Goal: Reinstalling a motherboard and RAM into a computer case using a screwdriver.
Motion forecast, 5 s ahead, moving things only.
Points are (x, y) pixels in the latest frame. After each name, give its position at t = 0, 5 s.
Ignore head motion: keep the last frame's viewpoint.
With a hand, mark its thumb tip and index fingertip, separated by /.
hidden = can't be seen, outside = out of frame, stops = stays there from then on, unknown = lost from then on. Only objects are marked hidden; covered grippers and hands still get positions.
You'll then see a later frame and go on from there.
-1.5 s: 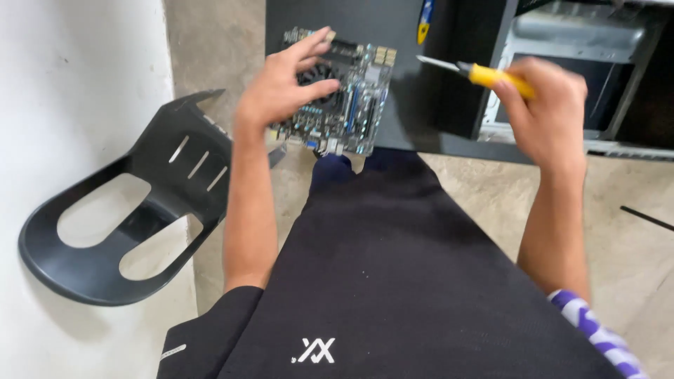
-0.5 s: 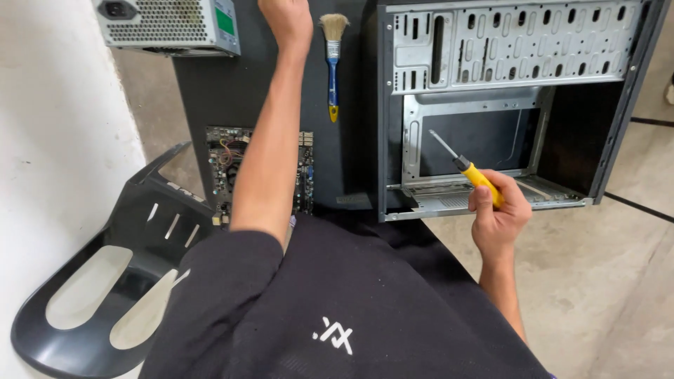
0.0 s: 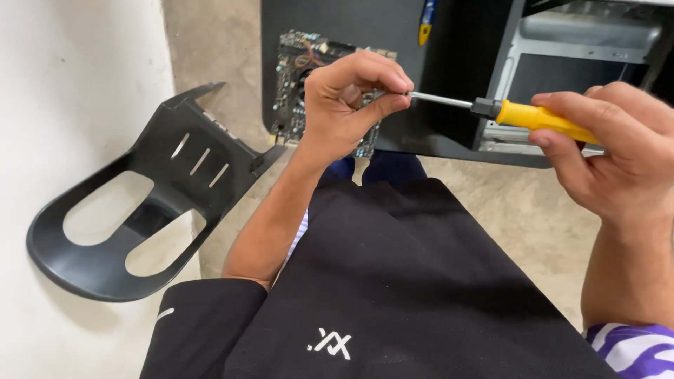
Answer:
yellow-handled screwdriver: (505, 112) (349, 88)
left hand: (411, 99)/(401, 90) (357, 105)/(353, 99)
right hand: (532, 128)/(545, 94) (365, 83)/(362, 89)

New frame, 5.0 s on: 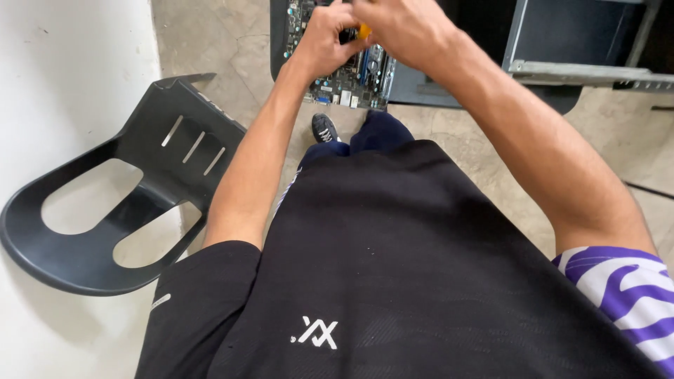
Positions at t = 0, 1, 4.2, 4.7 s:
yellow-handled screwdriver: (364, 31) (354, 43) (362, 47) hidden
left hand: (375, 43)/(369, 41) (370, 44)/(365, 40) (374, 50)/(364, 35) (356, 49)/(368, 32)
right hand: (381, 25)/(380, 28) (359, 44)/(363, 20) (374, 37)/(369, 34) (352, 47)/(368, 42)

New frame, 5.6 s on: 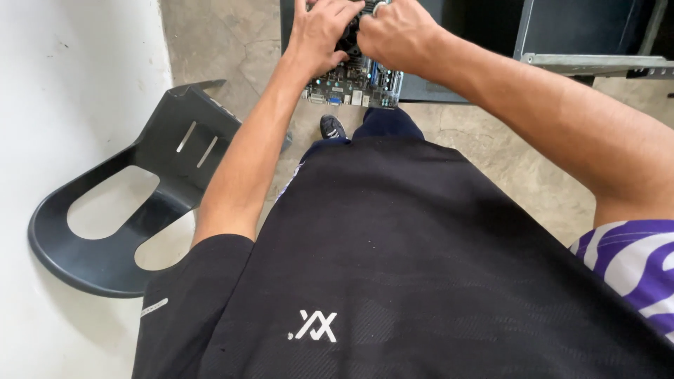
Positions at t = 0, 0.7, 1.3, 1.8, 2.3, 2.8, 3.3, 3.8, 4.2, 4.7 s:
motherboard with CPU fan: (353, 61) (353, 61) (356, 46) (345, 32) (341, 28) stops
left hand: (344, 54)/(359, 2) (346, 59)/(358, 3) (320, 32)/(312, 23) (312, 26)/(312, 21) (308, 18)/(311, 15) (287, 18)/(309, 11) (311, 31)/(310, 11) (312, 24)/(309, 11) stops

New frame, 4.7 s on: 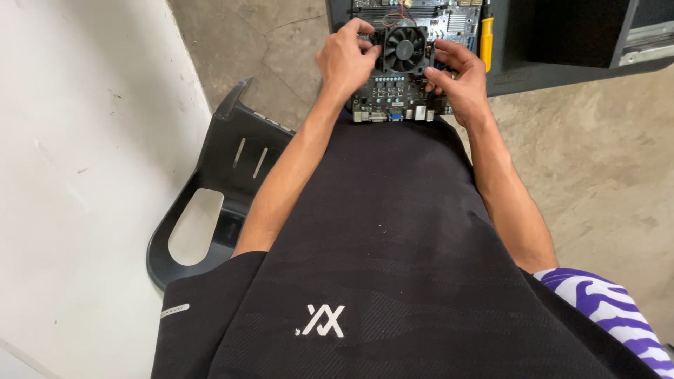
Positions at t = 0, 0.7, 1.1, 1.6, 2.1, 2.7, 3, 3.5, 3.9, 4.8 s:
multicolored fan cable: (398, 15) (398, 15) (398, 15) (398, 15) (398, 15) (398, 15) (398, 15) (398, 15) (398, 15) (374, 15)
left hand: (378, 48)/(372, 34) (379, 49)/(374, 38) (379, 51)/(374, 42) (382, 52)/(378, 46) (379, 54)/(376, 46) (382, 54)/(377, 48) (383, 52)/(378, 45) (382, 53)/(374, 46) (380, 49)/(374, 44) (359, 17)/(353, 29)
right hand: (426, 71)/(435, 44) (428, 64)/(441, 49) (423, 70)/(433, 39) (433, 59)/(431, 43) (435, 48)/(434, 41) (431, 36)/(452, 48) (429, 32)/(440, 43) (429, 32)/(436, 47) (432, 30)/(436, 45) (472, 76)/(469, 73)

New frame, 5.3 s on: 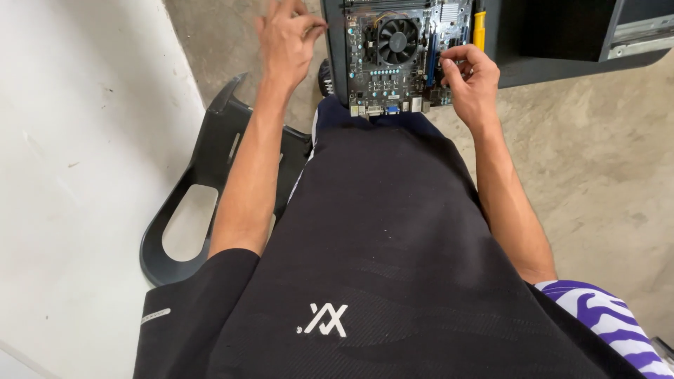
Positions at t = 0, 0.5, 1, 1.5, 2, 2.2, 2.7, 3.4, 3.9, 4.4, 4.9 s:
motherboard with CPU fan: (405, 54) (407, 55) (405, 55) (405, 56) (405, 57) (404, 57) (406, 57) (407, 55) (413, 45) (410, 45) (387, 31)
multicolored fan cable: (342, 11) (374, 9) (372, 10) (371, 12) (373, 16) (370, 15) (365, 14) (356, 10) (337, 9) stops
left hand: (326, 25)/(327, 26) (359, 20)/(351, 20) (351, 23)/(354, 18) (353, 21)/(353, 16) (338, 25)/(348, 26) (351, 23)/(348, 31) (344, 21)/(347, 15) (349, 31)/(351, 21) (348, 23)/(349, 25) (352, 29)/(351, 24) (333, 42)/(321, 25)
right hand: (445, 57)/(442, 58) (466, 76)/(462, 73) (461, 78)/(457, 76) (461, 75)/(458, 74) (460, 77)/(457, 75) (458, 77)/(454, 75) (462, 79)/(459, 76) (468, 79)/(466, 73) (463, 74)/(469, 73) (453, 62)/(470, 45) (440, 38)/(452, 22)

